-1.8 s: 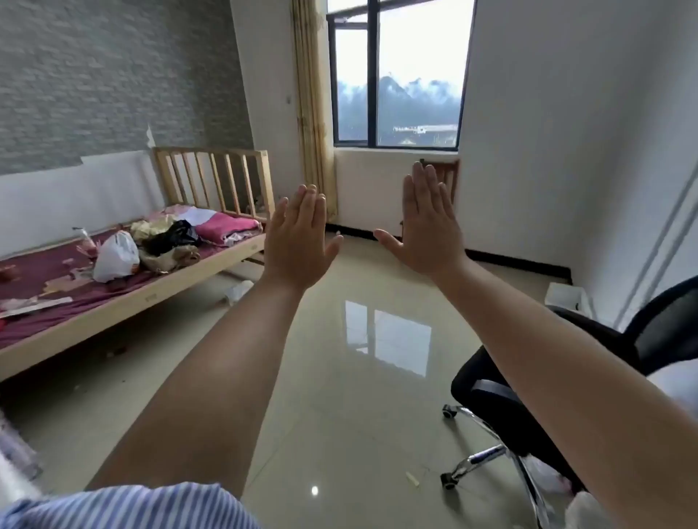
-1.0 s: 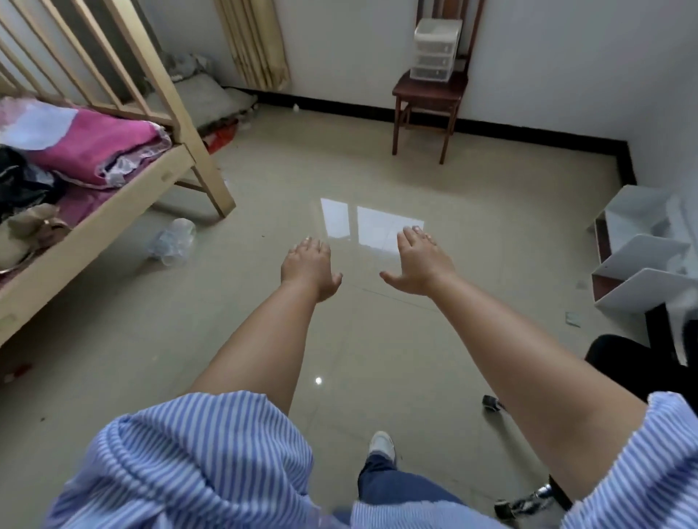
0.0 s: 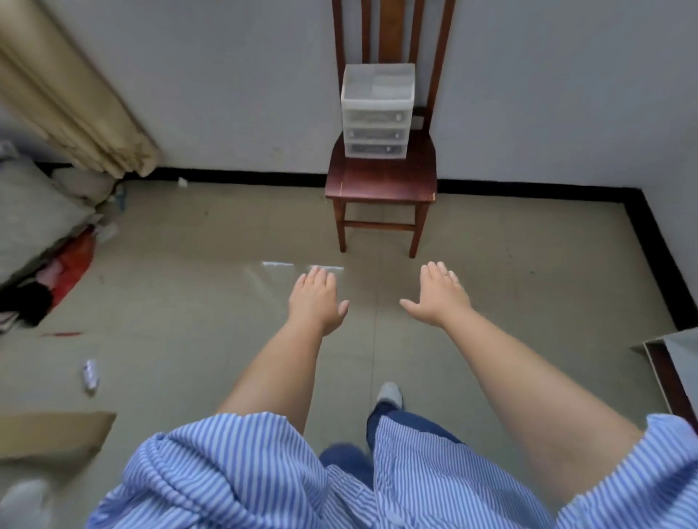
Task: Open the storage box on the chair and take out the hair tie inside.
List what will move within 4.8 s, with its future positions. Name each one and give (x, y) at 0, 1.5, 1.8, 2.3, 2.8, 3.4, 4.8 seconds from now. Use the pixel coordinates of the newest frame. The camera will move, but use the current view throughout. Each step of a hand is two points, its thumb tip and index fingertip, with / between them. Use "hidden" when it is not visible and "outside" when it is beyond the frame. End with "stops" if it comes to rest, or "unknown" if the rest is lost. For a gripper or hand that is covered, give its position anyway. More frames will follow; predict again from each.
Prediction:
clear plastic storage box drawer: (377, 118) (377, 118) (377, 118) (373, 127) (369, 115) (374, 125) (375, 101)
yellow hair tie: hidden (366, 122) (367, 135) (365, 140) (356, 127) (359, 148) (359, 118)
grey fabric scrunchie: hidden (387, 123) (387, 123) (387, 140) (380, 124) (391, 119) (384, 123)
left hand: (347, 297)/(329, 269) (344, 122)/(347, 109) (357, 144)/(361, 142) (357, 135)/(358, 136) (348, 130)/(348, 133) (356, 161)/(358, 153) (342, 140)/(350, 130)
right hand: (400, 299)/(426, 264) (373, 146)/(371, 147) (385, 130)/(385, 130) (393, 141)/(392, 146) (388, 124)/(388, 129) (394, 119)/(395, 125) (405, 137)/(396, 129)

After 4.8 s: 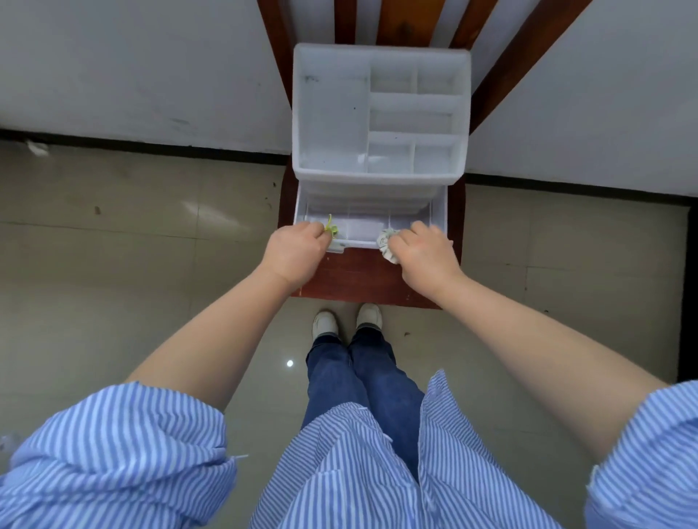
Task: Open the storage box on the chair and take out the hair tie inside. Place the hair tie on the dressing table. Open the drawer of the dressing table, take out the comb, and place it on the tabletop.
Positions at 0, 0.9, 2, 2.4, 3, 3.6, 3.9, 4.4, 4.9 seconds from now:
clear plastic storage box drawer: (371, 220) (363, 192) hidden hidden hidden hidden hidden hidden hidden
yellow hair tie: (330, 229) (332, 232) outside outside outside outside outside outside outside
grey fabric scrunchie: (387, 245) (381, 228) outside outside outside outside outside outside outside
left hand: (296, 285)/(312, 268) (316, 214)/(319, 185) outside outside outside outside outside outside outside
right hand: (428, 284)/(410, 270) (380, 211)/(390, 189) outside outside outside outside outside outside outside

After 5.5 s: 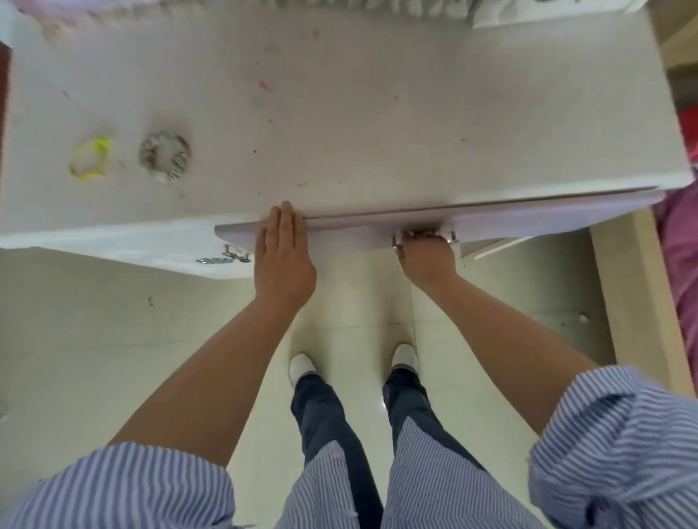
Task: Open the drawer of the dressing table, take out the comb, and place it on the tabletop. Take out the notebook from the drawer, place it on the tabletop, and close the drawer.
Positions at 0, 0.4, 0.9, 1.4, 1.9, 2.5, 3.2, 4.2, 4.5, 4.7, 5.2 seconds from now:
purple-fronted wooden drawer: (436, 224) (445, 254) (431, 269) stops
teal wide-tooth comb: hidden (377, 271) (377, 271) (375, 271) (351, 287) (248, 136) (248, 121) stops
teal tail comb: hidden (414, 227) (414, 227) (403, 222) (418, 252) (332, 133) (310, 113) stops
light green notebook: hidden (460, 237) (460, 237) (460, 237) (460, 237) (460, 237) (460, 237) (492, 257) (495, 259) (464, 170) (441, 111)
left hand: (299, 253)/(291, 204) (305, 344)/(305, 332) (339, 319)/(315, 336) (353, 265)/(347, 249) (324, 293)/(325, 284) (246, 172)/(240, 153) (287, 190)/(281, 167) (453, 279)/(453, 296) (458, 302)/(453, 317) (425, 204)/(420, 213) (426, 267)/(402, 234)
right hand: (403, 244)/(408, 236) (414, 314)/(423, 316) (430, 346)/(429, 347) (411, 238)/(414, 206) (414, 255)/(411, 253) (325, 105)/(332, 134) (352, 121)/(352, 115) (502, 256)/(520, 267) (516, 257)/(519, 261) (491, 173)/(489, 180) (477, 233)/(486, 198)

